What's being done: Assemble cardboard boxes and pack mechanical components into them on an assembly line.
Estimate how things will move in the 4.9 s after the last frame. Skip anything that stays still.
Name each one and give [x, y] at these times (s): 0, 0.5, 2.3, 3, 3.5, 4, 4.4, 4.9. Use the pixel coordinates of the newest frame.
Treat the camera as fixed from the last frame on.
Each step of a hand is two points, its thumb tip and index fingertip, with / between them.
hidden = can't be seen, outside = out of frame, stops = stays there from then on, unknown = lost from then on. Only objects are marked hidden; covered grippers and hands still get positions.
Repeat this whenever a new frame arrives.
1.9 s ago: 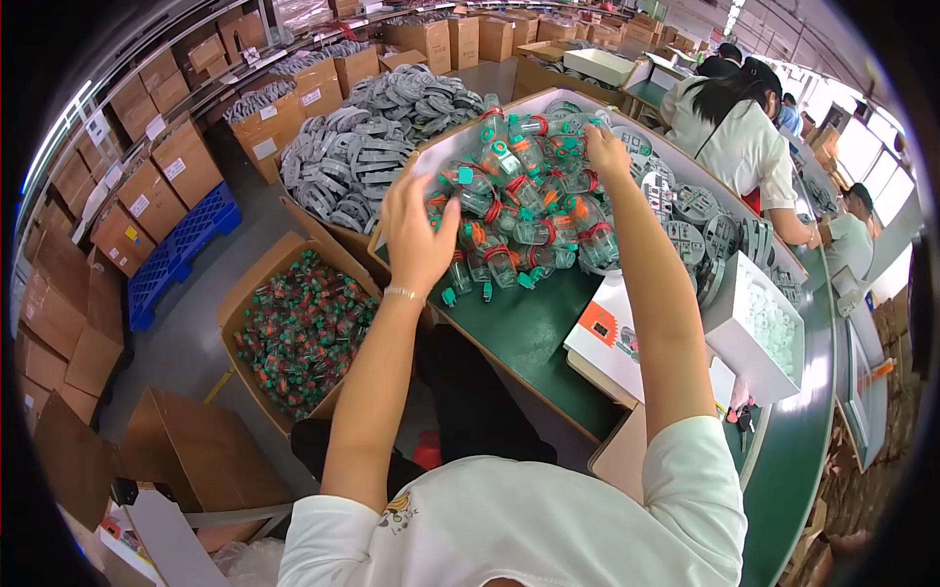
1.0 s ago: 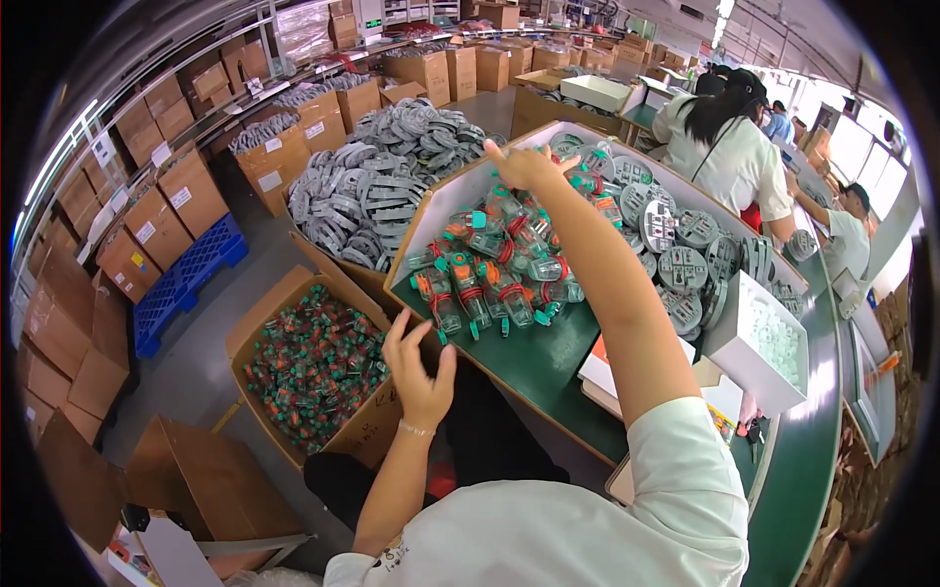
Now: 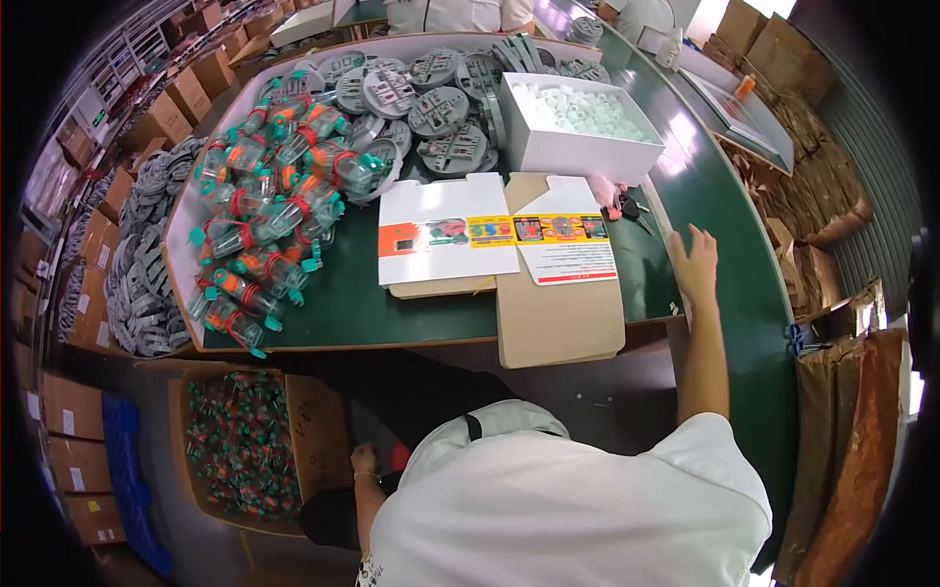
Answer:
left hand: [371, 442]/[375, 445] [373, 444]/[371, 444] [440, 366]/[433, 356] [480, 350]/[469, 339] [478, 363]/[471, 346] [485, 354]/[478, 338] [475, 368]/[469, 354] [363, 270]/[360, 267]
right hand: [676, 236]/[693, 227] [629, 238]/[658, 226] [645, 232]/[661, 218] [624, 242]/[639, 228] [649, 239]/[653, 235] [629, 232]/[634, 230] [629, 229]/[633, 226] [648, 187]/[651, 179]

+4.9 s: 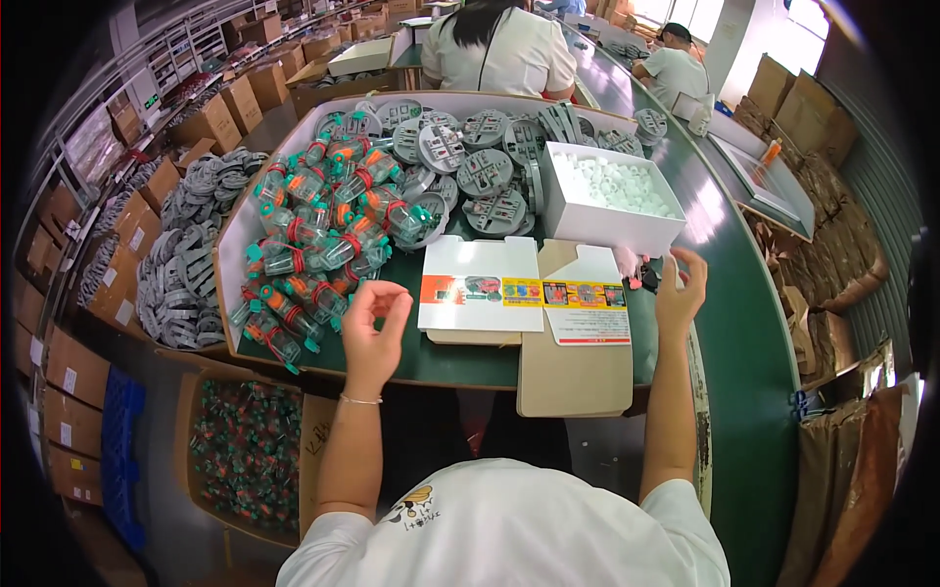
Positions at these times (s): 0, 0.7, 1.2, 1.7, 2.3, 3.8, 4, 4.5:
white printed cardboard box: [479, 288] [482, 286] [502, 261] [522, 221] [561, 251] [523, 287] [527, 290] [540, 275]
left hand: [412, 308]/[408, 304] [448, 327]/[423, 290] [445, 299]/[403, 248] [467, 259]/[452, 184] [494, 306]/[442, 233] [478, 286]/[490, 226] [497, 313]/[497, 253] [509, 337]/[513, 218]
right hand: [669, 262]/[673, 254] [536, 283]/[560, 273] [560, 250]/[570, 236] [637, 226]/[644, 201] [638, 323]/[661, 289] [569, 279]/[571, 247] [541, 278]/[551, 254] [588, 234]/[585, 225]

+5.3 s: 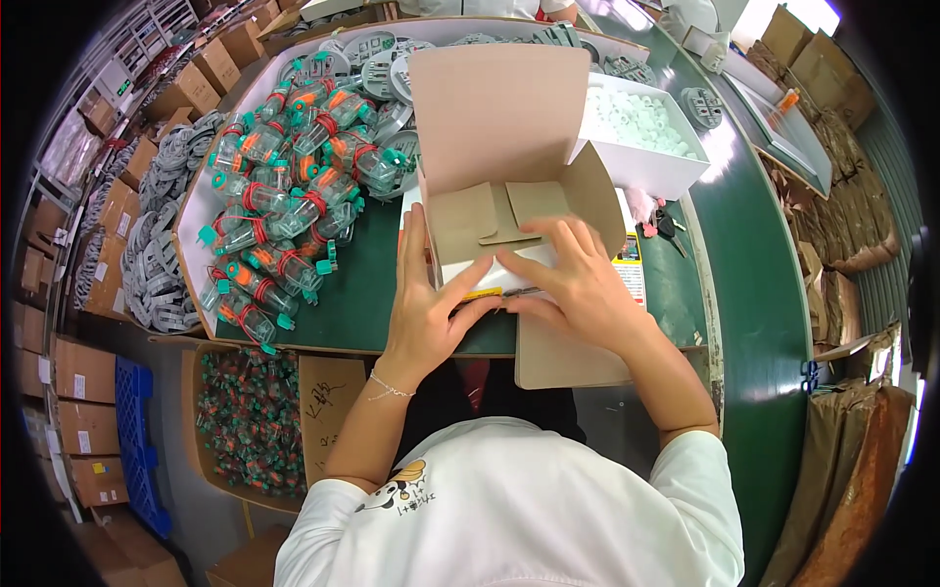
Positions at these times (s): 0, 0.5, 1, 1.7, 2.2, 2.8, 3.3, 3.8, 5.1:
white printed cardboard box: [514, 220] [531, 217] [537, 208] [537, 208] [537, 208] [537, 208] [537, 208] [537, 208] [608, 210]
gray round motor base: hidden hidden [421, 142] [339, 108] [395, 190] [491, 294] [571, 201] [484, 220] [570, 216]
small white plastic cap: hidden hidden hidden hidden [493, 201] [556, 204] [598, 208] [486, 210] hidden
clear canister with teal and orange parts: hidden hidden hidden hidden hidden hidden [274, 140] [339, 113] [629, 222]
left hand: [496, 299]/[491, 261] [499, 294]/[483, 264] [419, 170]/[410, 164] [306, 119]/[317, 122] [322, 264]/[335, 246] [484, 417]/[465, 412] [476, 265]/[465, 242] [333, 144]/[328, 122] [411, 268]/[402, 254]
right hand: [533, 273]/[517, 256] [538, 293]/[538, 281] [634, 122]/[638, 114] [635, 120]/[644, 115] [523, 223]/[518, 204] [571, 371]/[583, 285] [570, 243]/[567, 146] [481, 245]/[499, 174] [677, 267]/[664, 292]

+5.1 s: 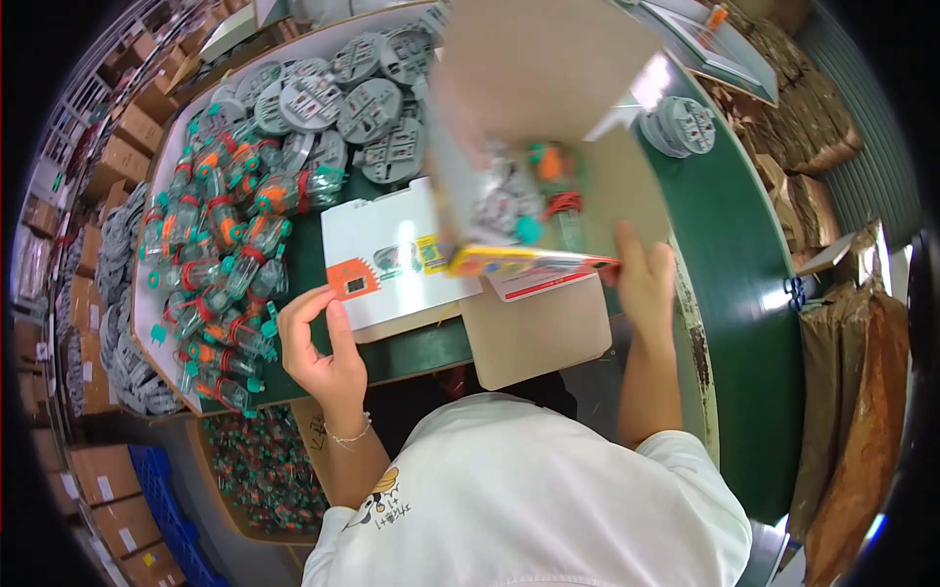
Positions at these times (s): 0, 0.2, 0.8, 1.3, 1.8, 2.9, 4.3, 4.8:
white printed cardboard box: [536, 183] [723, 218] [766, 299] stops
gray round motor base: [499, 198] [690, 206] [738, 294] [738, 294] [738, 294] [738, 294] hidden hidden
clear canister with teal and orange parts: [558, 194] [720, 229] [751, 326] [751, 326] [751, 326] [751, 326] hidden hidden
stack of gray round bases: [679, 126] [679, 126] [679, 126] [679, 126] [727, 145] [698, 136] [300, 58] [300, 54]
left hand: [345, 310]/[333, 298] [350, 310]/[326, 293] [361, 307]/[326, 280] [378, 310]/[340, 285] [368, 307]/[334, 282] [363, 308]/[332, 283] [387, 308]/[344, 276] [383, 309]/[342, 281]
right hand: [623, 226]/[615, 255] [736, 283]/[714, 303] [714, 204]/[726, 201] [714, 166]/[705, 168] [703, 162]/[695, 167] [682, 152]/[680, 151] [309, 51]/[342, 7] [315, 81]/[316, 26]

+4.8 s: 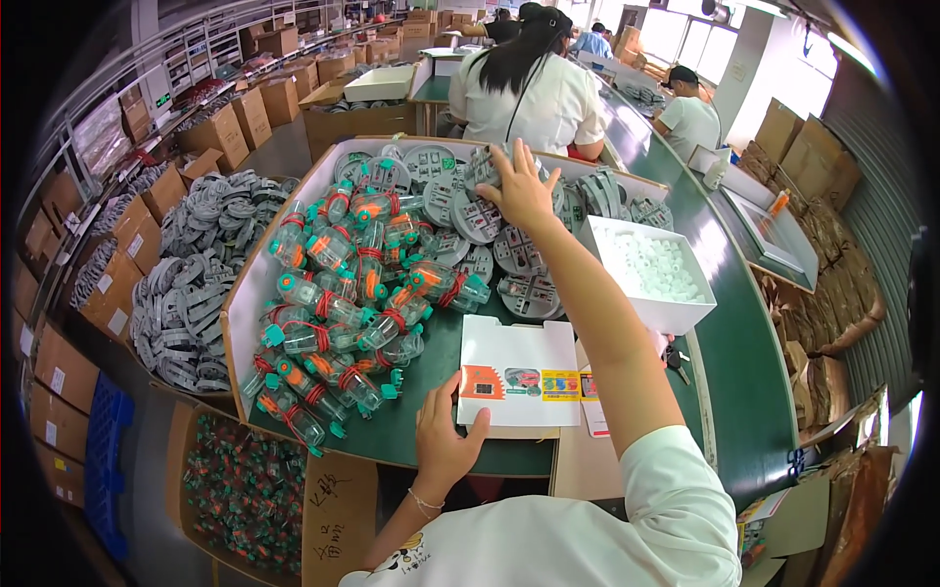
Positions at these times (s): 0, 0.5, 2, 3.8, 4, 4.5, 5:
white printed cardboard box: [519, 374] [519, 374] [557, 353] [573, 373] [576, 380] [574, 381] [615, 309]
left hand: [486, 413]/[459, 377] [490, 413]/[460, 374] [504, 389]/[475, 315] [518, 406]/[515, 340] [521, 392]/[529, 324] [530, 434]/[543, 341] [585, 413]/[529, 323]
right hand: [480, 191]/[499, 143] [633, 240]/[646, 225] [626, 348]/[629, 340] [623, 360]/[632, 312] [612, 370]/[610, 338] [572, 357]/[589, 343] [651, 380]/[657, 357]

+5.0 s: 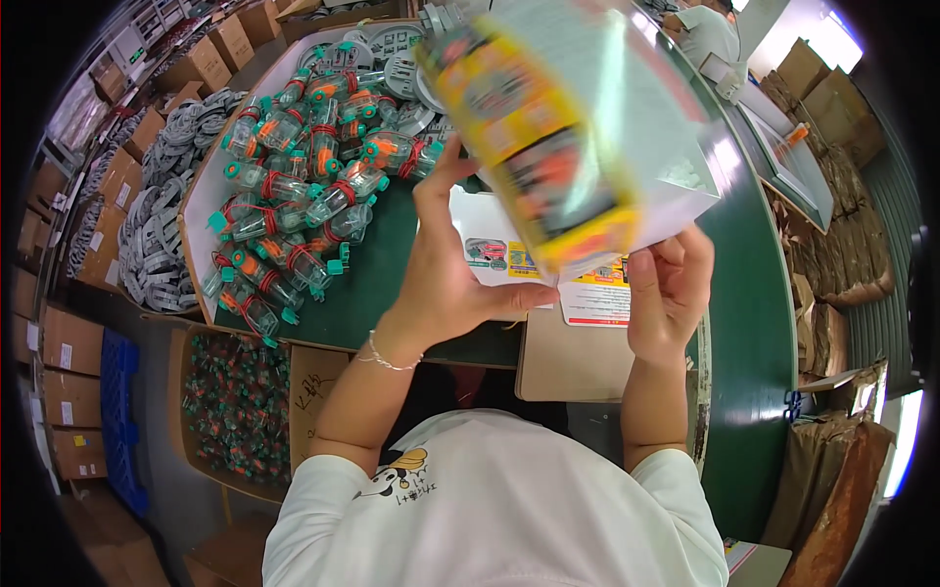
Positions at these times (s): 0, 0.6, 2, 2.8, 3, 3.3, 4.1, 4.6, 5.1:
white printed cardboard box: [566, 139] [530, 225] [533, 212] [533, 212] [533, 212] [533, 212] [533, 212] [534, 210] [544, 208]
gray round motor base: [444, 84] [444, 84] [422, 82] [465, 215] [486, 214] [550, 202] [498, 224] [498, 224] [518, 225]
small white plastic cap: hidden hidden hidden [495, 237] [532, 223] [570, 210] [492, 216] [492, 216] [504, 215]
clear canister with teal and orange parts: hidden hidden hidden [319, 148] [319, 148] [319, 148] [331, 101] [575, 233] [564, 225]
left hand: [544, 287]/[470, 171] [500, 301]/[498, 286] [432, 69]/[416, 76] [474, 310]/[441, 289] [498, 314]/[476, 296] [412, 185]/[413, 163] [331, 97]/[311, 80] [587, 273]/[591, 233] [521, 268]/[502, 216]
right hand: [631, 255]/[637, 223] [543, 298]/[529, 283] [639, 174]/[644, 170] [516, 270]/[527, 249] [502, 319]/[554, 190] [518, 258]/[567, 167] [540, 235]/[559, 190] [629, 263]/[605, 254] [614, 251]/[612, 272]

